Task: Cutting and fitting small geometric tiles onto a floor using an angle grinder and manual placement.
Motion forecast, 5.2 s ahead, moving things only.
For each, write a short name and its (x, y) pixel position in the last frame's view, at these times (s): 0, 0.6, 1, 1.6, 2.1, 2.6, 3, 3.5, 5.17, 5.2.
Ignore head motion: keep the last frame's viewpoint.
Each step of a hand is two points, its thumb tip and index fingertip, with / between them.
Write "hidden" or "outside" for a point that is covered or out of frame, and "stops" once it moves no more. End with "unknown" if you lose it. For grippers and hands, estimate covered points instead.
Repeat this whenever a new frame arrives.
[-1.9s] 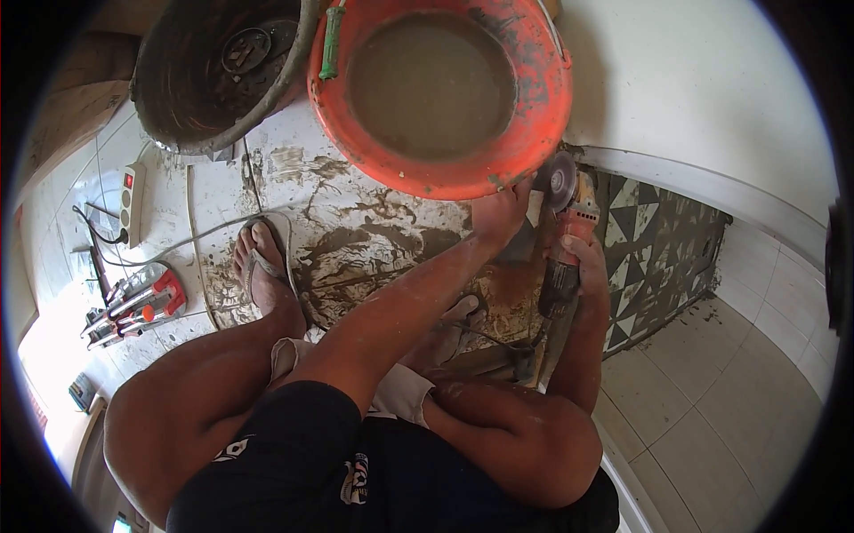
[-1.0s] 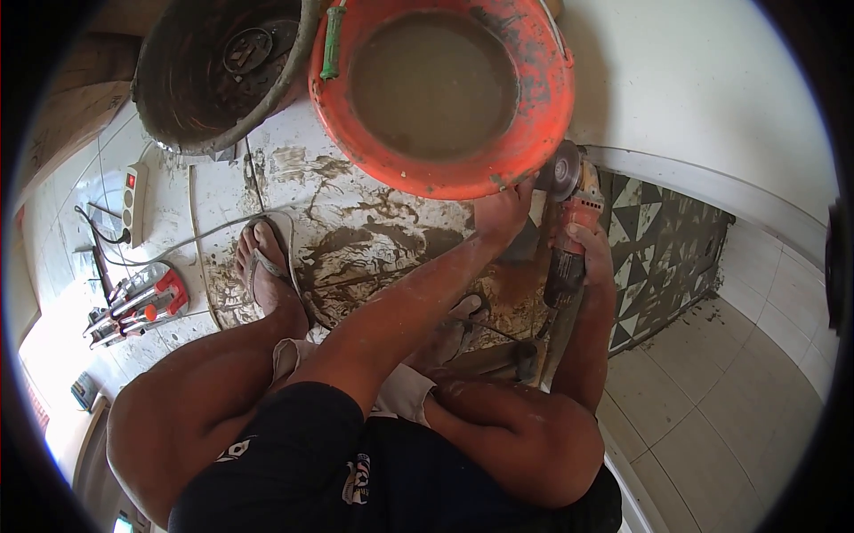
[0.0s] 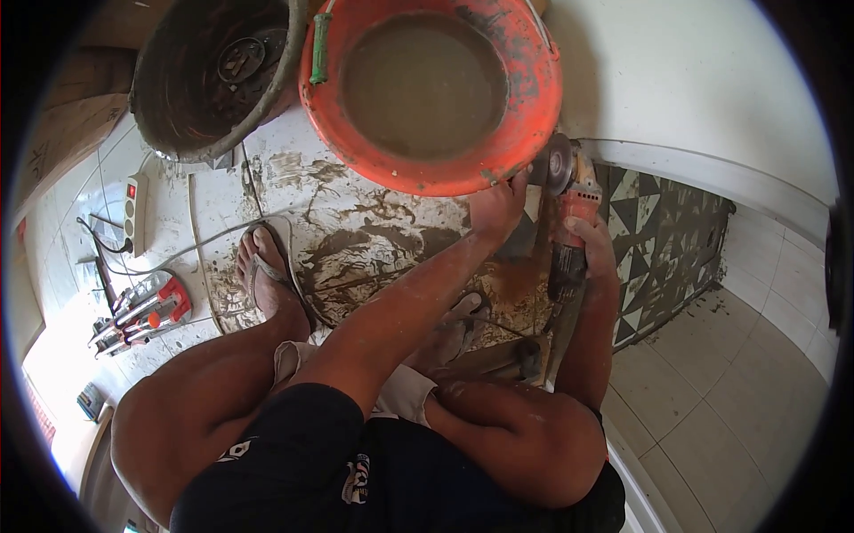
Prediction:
orange angle grinder: (575, 217) (554, 307) (540, 323) (546, 354) (527, 344) (533, 343) (531, 342) (528, 327) (524, 339) (524, 339)
cut triangle-patterned tile strip: (528, 211) (528, 206) (522, 199) (473, 188) (459, 178) (470, 183) (474, 182) (479, 193) (590, 286) (592, 284)
left hand: (529, 167)/(519, 160) (528, 165)/(518, 160) (523, 163)/(504, 156) (477, 152)/(472, 158) (460, 145)/(464, 153) (477, 148)/(478, 163) (477, 150)/(482, 171) (487, 157)/(488, 164) (584, 300)/(580, 263) (590, 306)/(588, 266)
right hand: (571, 221)/(565, 204) (544, 316)/(544, 294) (531, 332)/(534, 312) (553, 360)/(534, 338) (538, 348)/(517, 331) (543, 346)/(522, 327) (542, 349)/(519, 327) (527, 337)/(502, 315) (625, 314)/(620, 296) (623, 310)/(616, 292)

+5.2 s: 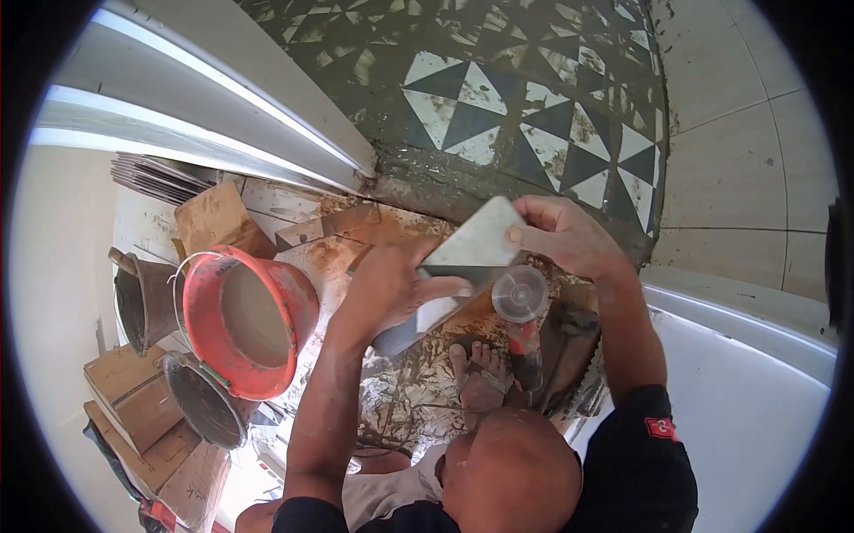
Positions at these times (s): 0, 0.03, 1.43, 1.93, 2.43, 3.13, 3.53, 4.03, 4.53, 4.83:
cut triangle-patterned tile strip: (450, 273) (452, 267) (446, 168) stops
left hand: (458, 291)/(429, 265) (469, 287)/(439, 256) (436, 212)/(404, 177) (435, 209)/(401, 177) (437, 205)/(402, 175) (437, 200)/(400, 174) (440, 186)/(398, 163) (442, 156)/(390, 144) (440, 155)/(389, 145) (441, 165)/(389, 148)
right hand: (522, 232)/(514, 214) (519, 231)/(507, 216) (503, 180)/(493, 179) (500, 180)/(491, 179) (497, 181)/(488, 180) (492, 182)/(484, 184) (493, 182)/(485, 186) (490, 194)/(492, 198) (496, 189)/(505, 200) (493, 191)/(510, 201)

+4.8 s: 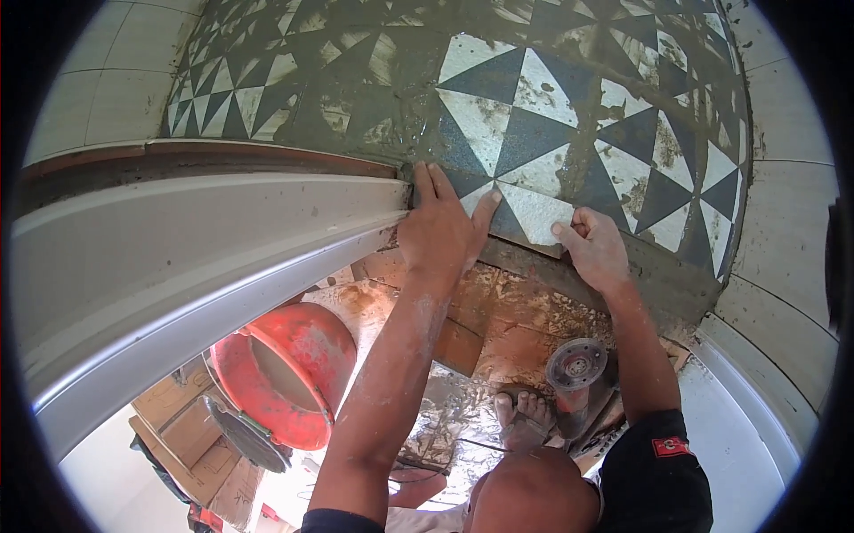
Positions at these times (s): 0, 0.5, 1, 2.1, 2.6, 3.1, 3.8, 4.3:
left hand: (495, 200)/(427, 172) (502, 232)/(430, 205) (500, 228)/(422, 202) (514, 235)/(420, 212) (511, 233)/(427, 222) (479, 221)/(428, 184) (475, 217)/(424, 161) (474, 223)/(428, 192)
right hand: (558, 229)/(576, 239) (556, 231)/(575, 237) (555, 229)/(575, 238) (547, 229)/(567, 233) (543, 226)/(563, 230) (539, 220)/(562, 233) stops

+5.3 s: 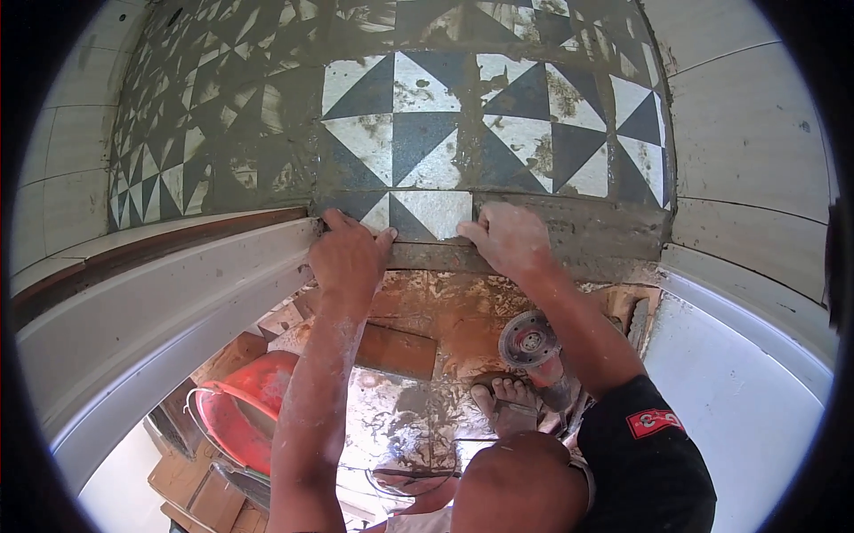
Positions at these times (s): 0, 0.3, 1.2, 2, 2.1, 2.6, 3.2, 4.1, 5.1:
rubber mallet: hidden hidden hidden hidden hidden (598, 331) (598, 331) (598, 331) (717, 315)
left hand: (390, 234)/(342, 228) (391, 233)/(345, 233) (391, 229)/(349, 219) (325, 358)/(326, 340) (261, 417)/(262, 410) (274, 406)/(272, 400) (263, 409)/(258, 402) (230, 434)/(195, 411) (397, 236)/(338, 219)
right hand: (462, 228)/(489, 231) (463, 237)/(482, 237) (552, 236)/(564, 219) (367, 417)/(369, 406) (312, 450)/(307, 443) (297, 410)/(295, 401) (276, 433)/(270, 421) (628, 276)/(642, 255) (723, 322)/(767, 263)

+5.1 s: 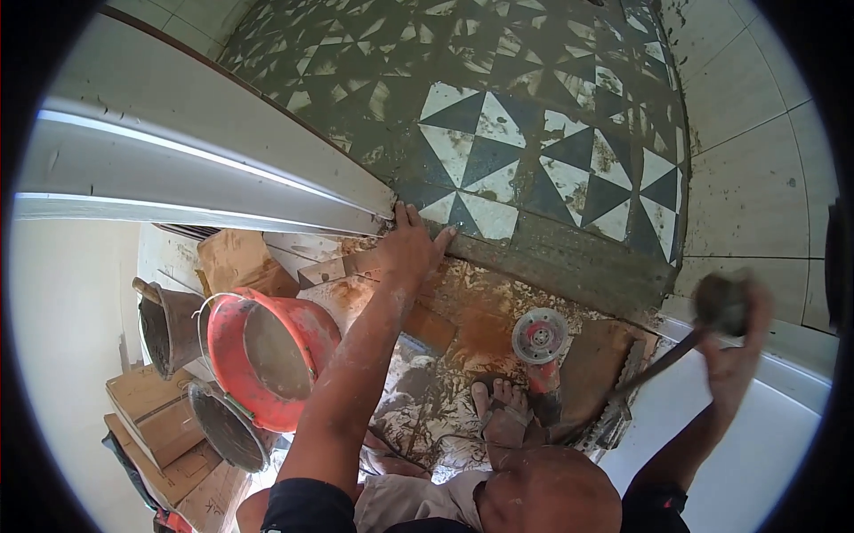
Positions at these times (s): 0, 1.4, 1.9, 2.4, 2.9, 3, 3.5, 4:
rubber mallet: (703, 324) (600, 132) (630, 160) (626, 194) (639, 190) (628, 191) (626, 203) (582, 142)
right hand: (708, 332)/(747, 283) (623, 138)/(617, 122) (641, 185)/(646, 190) (631, 217)/(633, 218) (635, 213)/(631, 221) (632, 210)/(628, 219) (628, 226)/(621, 235) (598, 199)/(592, 208)

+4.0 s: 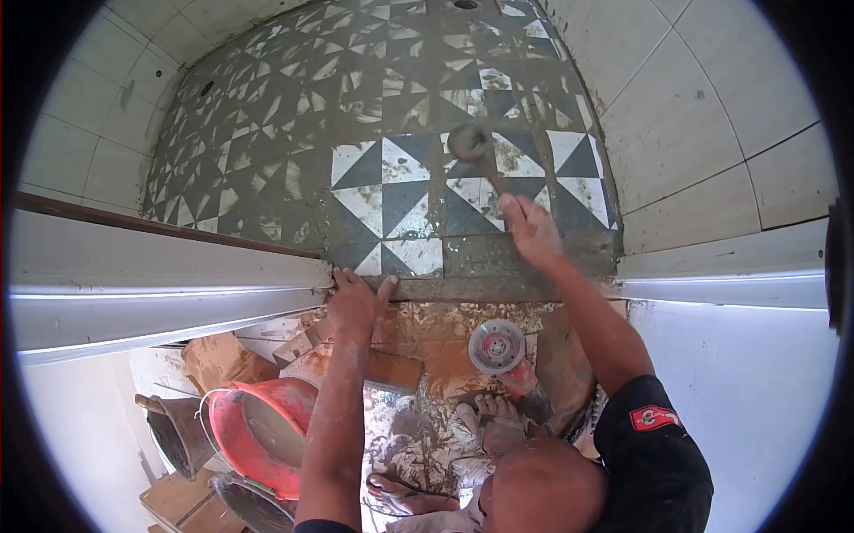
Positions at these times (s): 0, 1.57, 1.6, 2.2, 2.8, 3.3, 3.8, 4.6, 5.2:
rubber mallet: (475, 153) (418, 110) (417, 107) (423, 147) (414, 164) (364, 245) (395, 231) (455, 172) (430, 223)
left hand: (394, 279)/(343, 271) (396, 279)/(344, 270) (397, 279)/(345, 270) (401, 275)/(348, 270) (404, 270)/(352, 270) (408, 278)/(357, 276) (411, 281)/(356, 274) (406, 275)/(362, 278) (405, 272)/(374, 281)
right hand: (508, 200)/(509, 210) (433, 133)/(440, 143) (434, 135)/(441, 144) (447, 176)/(443, 191) (447, 192)/(445, 209) (414, 259)/(424, 258) (444, 257)/(455, 267) (427, 210)/(422, 202) (392, 245)/(388, 241)

